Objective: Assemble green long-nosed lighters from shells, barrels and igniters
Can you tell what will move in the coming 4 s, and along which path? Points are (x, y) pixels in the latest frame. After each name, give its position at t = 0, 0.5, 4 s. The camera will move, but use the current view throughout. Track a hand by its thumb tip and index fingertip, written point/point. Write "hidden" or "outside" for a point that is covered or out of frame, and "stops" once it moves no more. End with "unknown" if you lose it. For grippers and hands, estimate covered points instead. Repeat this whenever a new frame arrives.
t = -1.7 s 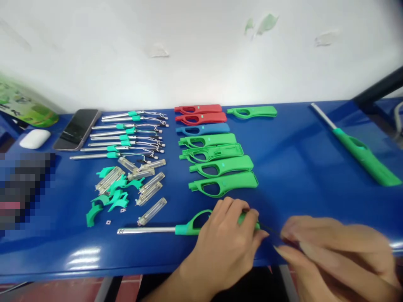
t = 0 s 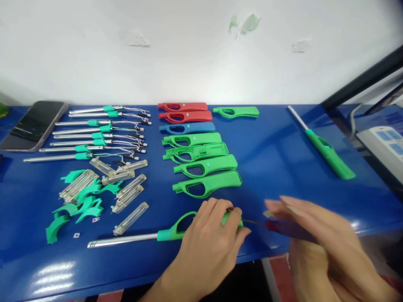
assembled green long-nosed lighter: (188, 225) (188, 224) (311, 163)
small screwdriver with red and purple handle: (271, 225) (267, 230) (247, 203)
right hand: (284, 229)/(267, 217) (272, 238)/(267, 241) (326, 172)/(324, 182)

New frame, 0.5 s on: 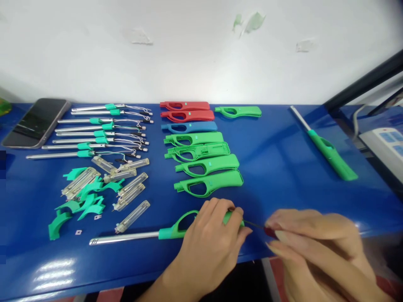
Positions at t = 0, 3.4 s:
assembled green long-nosed lighter: (190, 223) (313, 164)
small screwdriver with red and purple handle: (269, 230) (248, 203)
right hand: (275, 238)/(269, 241) (328, 173)/(325, 183)

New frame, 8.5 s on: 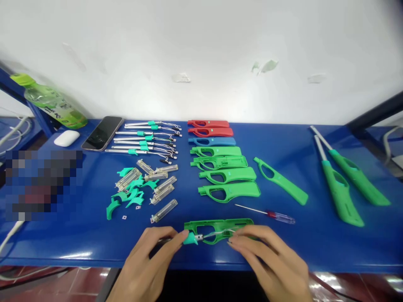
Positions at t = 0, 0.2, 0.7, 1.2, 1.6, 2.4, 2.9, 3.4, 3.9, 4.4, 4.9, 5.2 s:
metal barrel with teal collar and igniter wires: (190, 239) (183, 235) (179, 228) (179, 228) (179, 228) (178, 231) (176, 232) (178, 223) stops
teal plastic trigger: hidden hidden hidden hidden hidden hidden hidden (123, 197) (122, 197) (143, 203) (207, 232) (211, 230)
left hand: (164, 248)/(186, 233) (162, 246)/(179, 230) (154, 240)/(178, 226) (154, 240)/(177, 227) (159, 237)/(179, 225) (170, 232)/(180, 227) (155, 228)/(168, 222) (127, 203)/(128, 200) (121, 205)/(125, 200) (125, 211)/(130, 202) (176, 240)/(199, 230) (181, 234)/(205, 227)
right hand: (246, 245)/(233, 245) (241, 239)/(226, 240) (234, 239)/(220, 239) (238, 237)/(226, 237) (232, 235)/(226, 233) (231, 236)/(227, 233) (234, 235)/(225, 231) (238, 235)/(226, 234) (236, 234)/(225, 232) stops

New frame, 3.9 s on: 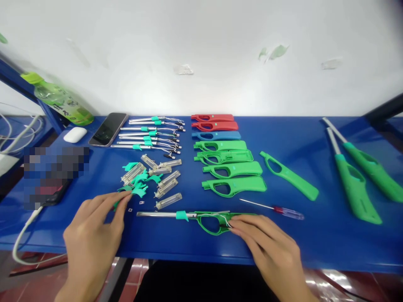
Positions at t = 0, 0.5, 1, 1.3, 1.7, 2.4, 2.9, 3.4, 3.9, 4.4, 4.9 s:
metal barrel with teal collar and igniter wires: (182, 216) (182, 216) (182, 214) (181, 215) (172, 216) (174, 215) (173, 214) (167, 213) stops
teal plastic trigger: (127, 190) (147, 196) (211, 225) (215, 224) (216, 223) (221, 224) (221, 222) stops
left hand: (126, 197)/(130, 193) (130, 203)/(135, 195) (180, 232)/(203, 224) (184, 227)/(208, 220) (189, 224)/(209, 219) (200, 220)/(213, 220) (193, 221)/(215, 217) (200, 218)/(212, 220) (200, 217)/(215, 216) stops

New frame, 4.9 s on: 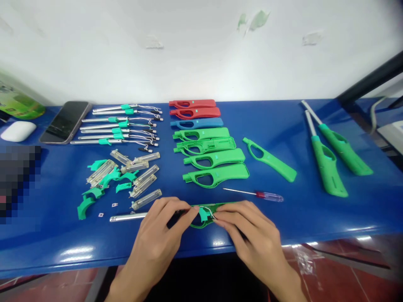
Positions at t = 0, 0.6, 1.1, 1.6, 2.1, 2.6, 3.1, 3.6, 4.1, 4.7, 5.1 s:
metal barrel with teal collar and igniter wires: (144, 216) (145, 218) (145, 218) (146, 218) (161, 217) stops
left hand: (179, 213)/(198, 210) (194, 220)/(199, 211) (192, 222)/(197, 213) (191, 223)/(198, 213) (171, 221)/(183, 211) (165, 219)/(179, 215) (157, 223)/(186, 208) (157, 223)/(186, 211) stops
right hand: (223, 218)/(213, 219) (226, 218)/(217, 218) (217, 222)/(215, 220) (223, 222)/(217, 217) (218, 212)/(210, 207) (222, 209)/(211, 206) (222, 209)/(212, 206) (224, 204)/(211, 205) (216, 208)/(205, 207) (217, 209)/(209, 207) (216, 206)/(206, 201)

